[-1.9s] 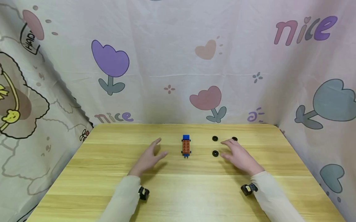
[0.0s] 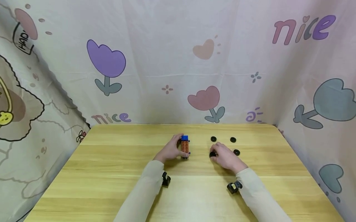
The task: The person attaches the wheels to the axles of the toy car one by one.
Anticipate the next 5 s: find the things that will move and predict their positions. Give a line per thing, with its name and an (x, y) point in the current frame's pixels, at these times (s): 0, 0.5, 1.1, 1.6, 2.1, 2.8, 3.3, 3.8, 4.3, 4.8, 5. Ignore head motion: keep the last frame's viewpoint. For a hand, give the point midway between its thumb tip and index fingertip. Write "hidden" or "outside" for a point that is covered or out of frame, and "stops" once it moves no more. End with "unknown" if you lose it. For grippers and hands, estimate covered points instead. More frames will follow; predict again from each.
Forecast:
blue and orange toy car: (185, 147) (186, 145) (187, 147) (187, 147) (189, 148) (190, 148) (191, 148) stops
black toy wheel: (213, 154) (212, 153) (208, 150) (205, 151) (203, 152) (197, 154) stops
right hand: (208, 157) (207, 155) (203, 152) (199, 153) (197, 154) (193, 157) (192, 158) (191, 158) (193, 153) stops

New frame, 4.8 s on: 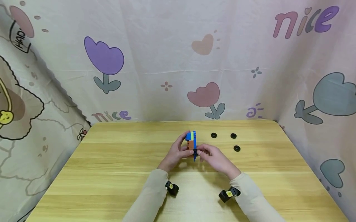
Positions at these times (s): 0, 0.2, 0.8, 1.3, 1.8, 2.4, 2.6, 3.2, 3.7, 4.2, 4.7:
right hand: (193, 152) (193, 153) (194, 154) (193, 155) (201, 152) (226, 147) (231, 146) (233, 149) (234, 149) (232, 149) (230, 148)

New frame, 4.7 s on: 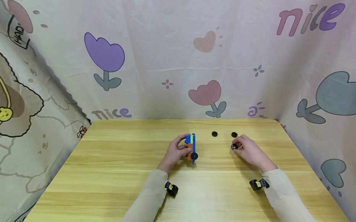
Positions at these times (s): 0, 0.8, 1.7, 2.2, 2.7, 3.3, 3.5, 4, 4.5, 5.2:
black toy wheel: (234, 146) (228, 146) (220, 144) (215, 142) (210, 141) (206, 140) (205, 139) (202, 141) (200, 141) (198, 141)
right hand: (231, 147) (225, 148) (216, 145) (210, 144) (206, 143) (202, 142) (201, 141) (198, 142) (196, 143) (195, 143)

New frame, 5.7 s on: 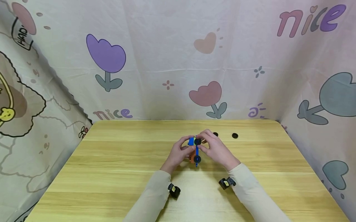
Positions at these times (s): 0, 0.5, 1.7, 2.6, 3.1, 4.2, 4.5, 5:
blue and orange toy car: (194, 151) (193, 151) (193, 153) (193, 148) (191, 145) (194, 143) stops
black toy wheel: (197, 159) (197, 161) (196, 162) (199, 155) (198, 150) (202, 143) stops
black toy wheel: (197, 141) (197, 142) (198, 145) (194, 138) (190, 135) (192, 133) (191, 134) (189, 136)
left hand: (192, 142) (191, 141) (192, 143) (186, 140) (183, 138) (184, 140) (185, 140) (189, 145)
right hand: (193, 143) (195, 141) (195, 145) (196, 145) (194, 151) (201, 144) stops

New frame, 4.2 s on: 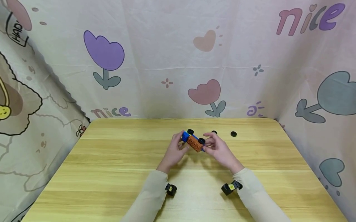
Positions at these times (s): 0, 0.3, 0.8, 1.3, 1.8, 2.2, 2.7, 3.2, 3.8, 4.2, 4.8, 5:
blue and orange toy car: (193, 142) (193, 142) (193, 144) (195, 144) (195, 145) (195, 147) (195, 149) stops
black toy wheel: (191, 132) (190, 132) (188, 134) hidden hidden hidden hidden hidden (199, 158) stops
left hand: (183, 138) (184, 139) (188, 143) (189, 146) (191, 146) (190, 147) (191, 147) (191, 146) (191, 146) stops
right hand: (200, 143) (201, 143) (202, 142) (203, 139) (203, 138) (200, 140) (200, 142) (197, 143) (196, 144) (203, 141) (213, 134) (211, 133)

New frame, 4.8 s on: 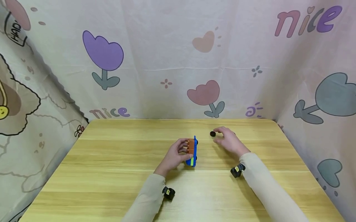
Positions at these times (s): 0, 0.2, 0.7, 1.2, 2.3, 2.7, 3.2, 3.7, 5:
black toy wheel: (212, 134) (212, 134) (213, 133) (213, 135) (212, 139) (214, 139) (213, 142) (211, 143) (205, 145)
right hand: (212, 135) (210, 134) (209, 134) (208, 136) (209, 140) (209, 141) (209, 144) (207, 145) (201, 147)

